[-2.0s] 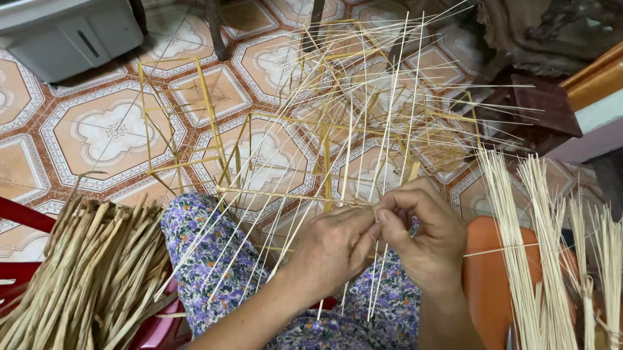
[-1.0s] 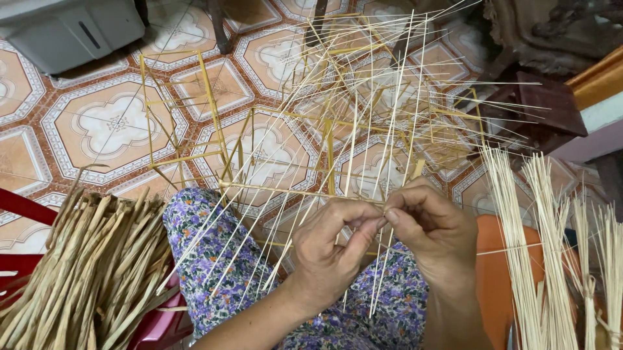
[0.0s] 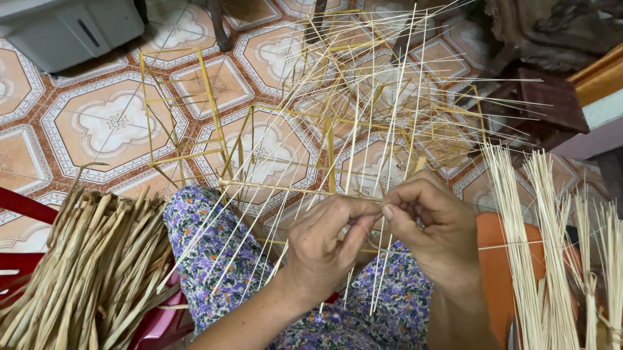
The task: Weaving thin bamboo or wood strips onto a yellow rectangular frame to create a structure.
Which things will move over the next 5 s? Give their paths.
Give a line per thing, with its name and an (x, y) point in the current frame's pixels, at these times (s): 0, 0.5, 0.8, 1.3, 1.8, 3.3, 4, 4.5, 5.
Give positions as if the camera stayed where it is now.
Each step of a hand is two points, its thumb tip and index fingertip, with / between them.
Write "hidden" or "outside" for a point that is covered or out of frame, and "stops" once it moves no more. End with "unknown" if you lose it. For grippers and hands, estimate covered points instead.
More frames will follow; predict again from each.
thin pale bamboo strip: (481, 249) (469, 250) (472, 252) (484, 260) (468, 265) (478, 265) (471, 267) stops

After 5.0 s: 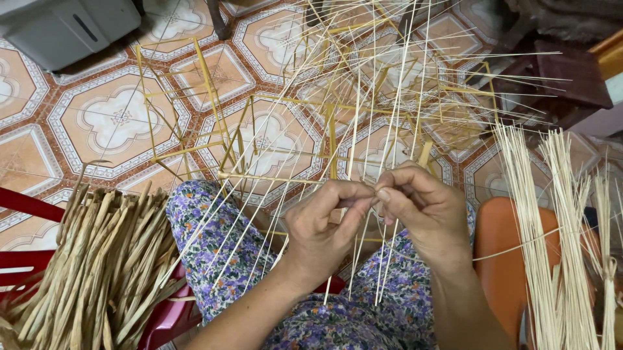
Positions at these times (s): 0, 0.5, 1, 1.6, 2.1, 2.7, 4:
thin pale bamboo strip: (475, 260) (473, 265) (475, 268) (469, 270) (464, 267) (464, 262) (364, 214)
left hand: (369, 199)/(363, 192) (366, 198)/(363, 194) (366, 197)/(362, 194) (368, 195)/(365, 189) (375, 197)/(365, 190) (373, 197)/(368, 187) (359, 220)/(372, 226)
right hand: (384, 192)/(380, 186) (379, 190)/(376, 187) (377, 191)/(375, 187) (378, 180)/(370, 177) (385, 170)/(379, 168) (384, 180)/(380, 175) (466, 109)/(461, 118)

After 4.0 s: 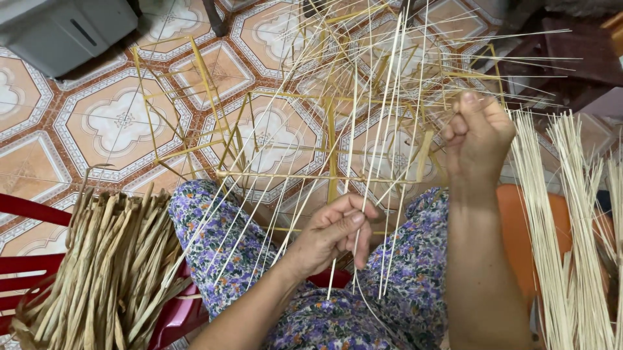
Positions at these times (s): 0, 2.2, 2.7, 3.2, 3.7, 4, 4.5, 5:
thin pale bamboo strip: (364, 206) (323, 186) (267, 243) (253, 251) (237, 255) (232, 247) (225, 244) (226, 239)
left hand: (358, 213)/(372, 218) (329, 188)/(330, 183) (371, 239)/(368, 220) (370, 231)/(368, 220) (375, 235)/(374, 227) (371, 235)/(376, 226) (368, 233)/(369, 226) (362, 224)/(364, 219)
right hand: (466, 94)/(462, 103) (454, 234)/(463, 208) (401, 216)/(397, 209) (403, 216)/(398, 206) (396, 220)/(391, 214) (394, 224)/(391, 222) (387, 225)/(385, 223) (382, 217)/(379, 216)

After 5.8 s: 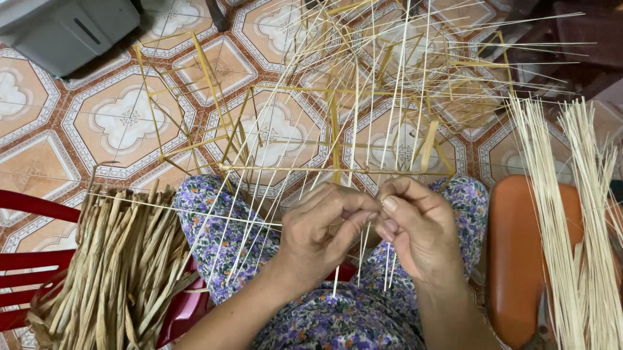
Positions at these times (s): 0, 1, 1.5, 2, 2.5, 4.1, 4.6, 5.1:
thin pale bamboo strip: (234, 219) (232, 218) (236, 210) (267, 202) (278, 223) (342, 131) (226, 61) (303, 55)
left hand: (371, 215)/(369, 207) (366, 217)/(368, 213) (373, 216)/(369, 212) (388, 211)/(382, 204) (386, 201)/(393, 185) (339, 146)/(349, 167) (205, 46)/(228, 54) (294, 42)/(317, 46)
right hand: (390, 202)/(384, 198) (388, 211)/(383, 205) (388, 204)/(382, 200) (404, 187)/(396, 185) (414, 180)/(409, 176) unknown

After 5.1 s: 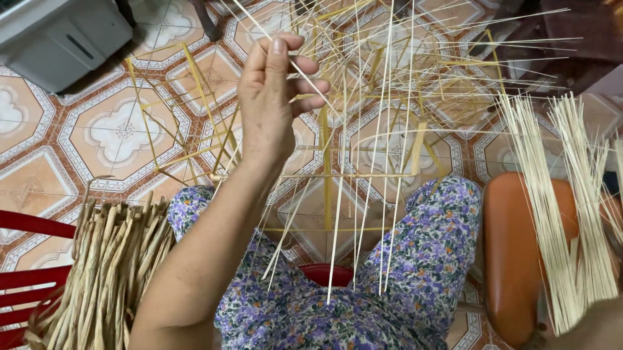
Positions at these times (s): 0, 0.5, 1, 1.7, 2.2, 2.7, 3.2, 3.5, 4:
thin pale bamboo strip: (287, 56) (347, 104) (308, 137) (285, 108) (389, 239) (439, 147) (420, 150) (417, 166) (438, 169)
left hand: (277, 44)/(301, 47) (364, 128)/(373, 117) (360, 168)/(370, 179) (292, 114)/(309, 120) (401, 232)/(408, 230) (403, 289)/(398, 292) (412, 199)/(403, 170) (408, 213)/(416, 213) (405, 210)/(416, 215)
right hand: (604, 233)/(590, 221) (387, 181)/(380, 180) (383, 183)/(380, 181) (486, 215)/(484, 224) unknown

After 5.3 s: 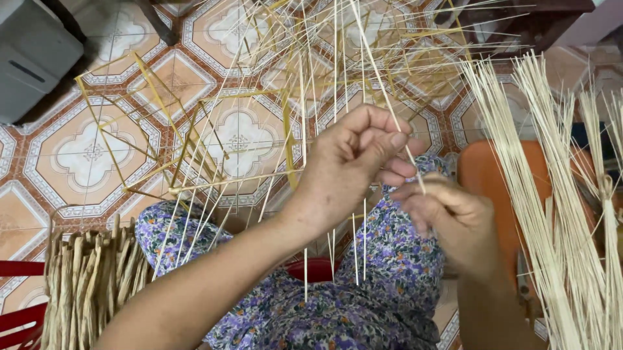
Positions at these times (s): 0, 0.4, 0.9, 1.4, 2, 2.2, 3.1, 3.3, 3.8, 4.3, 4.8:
thin pale bamboo strip: (391, 112) (464, 188) (456, 106) (380, 143) (379, 153) (378, 154) (374, 156) (373, 152) (377, 152) (373, 153) (370, 152)
flat tan fiber strip: (379, 133) (379, 133) (379, 133) (367, 125) (368, 129) (369, 128) (366, 128) (368, 127) (409, 179) (391, 116) hidden
left hand: (395, 141)/(401, 130) (351, 163)/(350, 145) (376, 156)/(368, 161) (372, 155)/(369, 158) (373, 158)/(370, 159) (373, 160)/(371, 162) (364, 157)/(367, 161) (370, 154)/(375, 160) (375, 157)/(376, 159) (377, 155)/(369, 155) (373, 159)/(371, 165)
right hand: (424, 195)/(409, 197) (594, 97)/(573, 95) (531, 72)/(520, 72) (376, 140)/(373, 134) (379, 146)/(381, 143) (379, 148)/(381, 146) (367, 163)/(370, 145) (360, 169)/(359, 169) (415, 176)/(412, 192) (425, 155)/(405, 160) (378, 178)/(373, 176)

